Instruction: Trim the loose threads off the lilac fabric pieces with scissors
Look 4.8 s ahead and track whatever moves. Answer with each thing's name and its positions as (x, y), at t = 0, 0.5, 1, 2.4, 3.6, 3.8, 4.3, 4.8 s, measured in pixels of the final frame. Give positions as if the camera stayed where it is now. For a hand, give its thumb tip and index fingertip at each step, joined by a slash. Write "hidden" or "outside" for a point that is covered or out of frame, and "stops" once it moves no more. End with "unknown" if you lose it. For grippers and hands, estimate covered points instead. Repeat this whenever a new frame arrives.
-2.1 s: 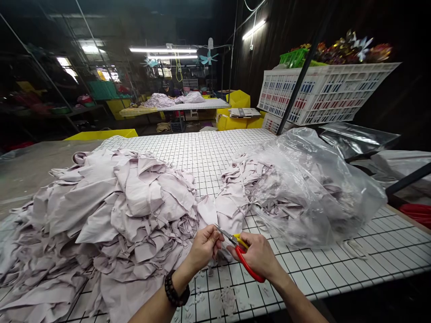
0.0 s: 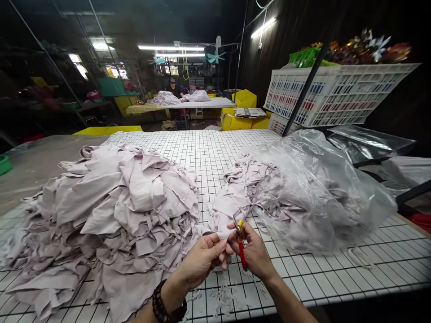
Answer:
red and yellow scissors: (240, 235) (236, 232) (244, 244) (248, 245) (236, 217) (257, 217) (248, 224) (232, 211)
lilac fabric piece: (221, 239) (221, 232) (223, 238) (223, 238) (134, 164) stops
right hand: (234, 238)/(235, 228) (224, 231)/(229, 229) (239, 253)/(248, 244) (239, 249)/(253, 250) (230, 216)/(233, 214) (240, 215)/(249, 214) (241, 229)/(240, 222) (231, 214)/(231, 210)

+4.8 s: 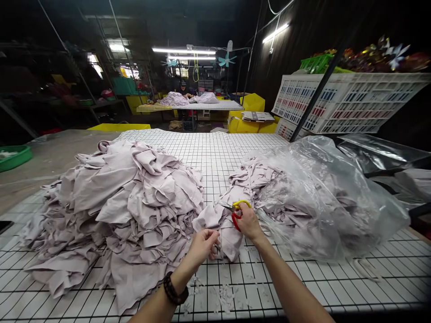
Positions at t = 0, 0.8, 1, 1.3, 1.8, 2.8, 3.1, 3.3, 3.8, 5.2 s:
red and yellow scissors: (236, 212) (252, 265) (245, 279) (262, 254) (221, 225) (243, 238) (247, 254) (246, 255) (246, 255) (255, 233)
left hand: (219, 231)/(218, 236) (245, 244)/(250, 253) (247, 246)/(249, 248) (242, 247)/(246, 247) (239, 256)/(244, 257) (224, 238)/(230, 242) (227, 240)/(230, 249) (229, 243)/(230, 251) (231, 243)/(230, 252) (225, 257)/(224, 247)
right hand: (235, 215)/(235, 210) (251, 270)/(252, 268) (250, 283)/(247, 280) (253, 249)/(255, 248) (225, 233)/(224, 223) (232, 238)/(241, 239) (241, 263)/(250, 253) (238, 266)/(249, 256) (242, 258)/(252, 256) (239, 237)/(245, 236)

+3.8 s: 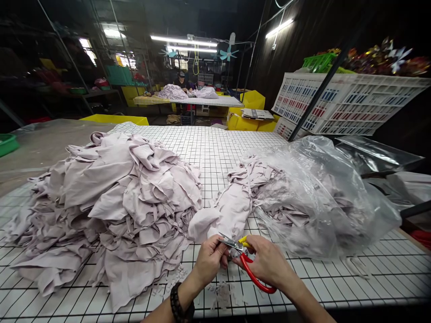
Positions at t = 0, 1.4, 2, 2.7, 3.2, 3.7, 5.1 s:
red and yellow scissors: (244, 253) (254, 232) (279, 214) (272, 224) (232, 223) (234, 224) (247, 227)
lilac fabric piece: (212, 229) (218, 236) (225, 230) (232, 249) (228, 253) (234, 257) (234, 249)
left hand: (230, 242)/(229, 251) (223, 255)/(222, 245) (201, 213)/(205, 218) (217, 206)/(212, 217) (212, 222)/(214, 226) (227, 245)/(219, 235) (221, 231)/(223, 238)
right hand: (240, 256)/(250, 255) (238, 236)/(244, 235) (261, 212)/(269, 212) (262, 232)/(263, 225) (226, 228)/(231, 226) (227, 231)/(234, 227) (231, 233)/(236, 229)

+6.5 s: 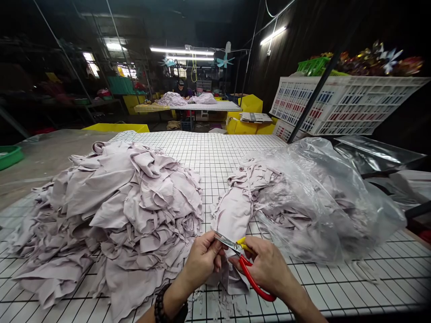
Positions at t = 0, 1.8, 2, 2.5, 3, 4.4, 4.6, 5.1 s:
red and yellow scissors: (243, 255) (235, 220) (240, 228) (250, 227) (220, 217) (254, 253) stops
lilac fabric piece: (228, 269) (146, 161) (150, 162) stops
lilac fabric piece: (233, 211) (228, 233) (229, 233) (232, 230) (232, 244) (235, 225) stops
left hand: (224, 239)/(223, 250) (139, 143)/(126, 147) (172, 161)/(171, 155) (220, 218)/(217, 225) (228, 249)/(234, 254) (241, 239)/(239, 250) stops
right hand: (236, 258)/(252, 259) (229, 219)/(232, 219) (232, 226)/(235, 227) (247, 227)/(251, 227) (225, 218)/(224, 215) (248, 259)/(257, 254) (248, 258)/(255, 255) (243, 259)/(256, 261)

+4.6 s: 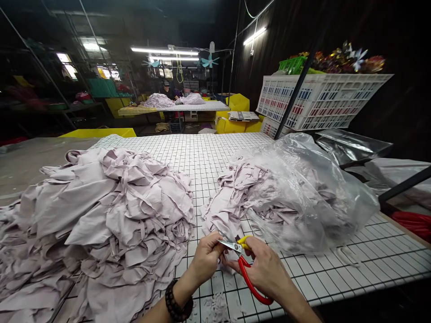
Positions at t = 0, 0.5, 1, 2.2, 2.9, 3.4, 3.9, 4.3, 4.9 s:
red and yellow scissors: (242, 254) (243, 257) (253, 228) (222, 222) (229, 251) (215, 232) (226, 246) (223, 253) (226, 253)
lilac fabric piece: (221, 229) (221, 228) (225, 239) (197, 228) (198, 234) (195, 231) (193, 233) stops
left hand: (228, 241)/(227, 253) (227, 242)/(228, 253) (229, 263)/(232, 283) (204, 186)/(202, 188) (218, 245)/(224, 253) (199, 247)/(205, 249) unknown
right hand: (238, 260)/(245, 256) (233, 261)/(247, 262) (247, 230)/(249, 228) (220, 231)/(221, 225) (221, 254)/(226, 249) (204, 238)/(206, 234) (217, 258)/(229, 247) (217, 263)/(226, 252) (219, 258)/(233, 257)

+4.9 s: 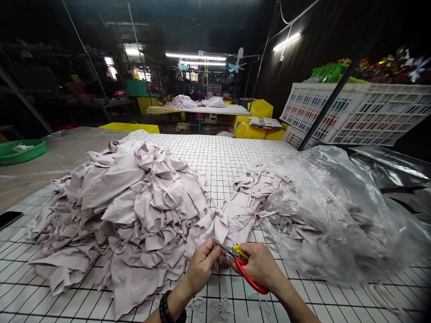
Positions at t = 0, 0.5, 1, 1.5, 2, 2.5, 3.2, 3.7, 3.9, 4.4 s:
red and yellow scissors: (239, 257) (264, 248) (253, 215) (228, 252) (225, 257) (259, 228) (262, 248) (262, 251) (262, 251) (278, 220)
lilac fabric piece: (209, 231) (206, 231) (158, 159) (163, 164) stops
lilac fabric piece: (240, 214) (240, 214) (240, 214) (243, 214) (244, 216) (246, 235) (245, 232) (245, 232) (246, 232) (239, 229)
left hand: (220, 245)/(224, 254) (212, 228)/(210, 229) (173, 158)/(161, 148) (250, 234)/(237, 237) (249, 227)/(243, 231) (257, 231)/(257, 241) (246, 229)/(245, 236) (247, 230)/(245, 240) (247, 231)/(245, 241) (219, 216)/(219, 226)
right hand: (232, 261)/(246, 264) (254, 244)/(264, 250) (253, 212)/(253, 209) (238, 254)/(232, 250) (229, 259)/(227, 256) (246, 233)/(248, 223) (255, 256)/(266, 253) (255, 253)/(269, 259) (253, 252)/(269, 261) (271, 220)/(270, 215)

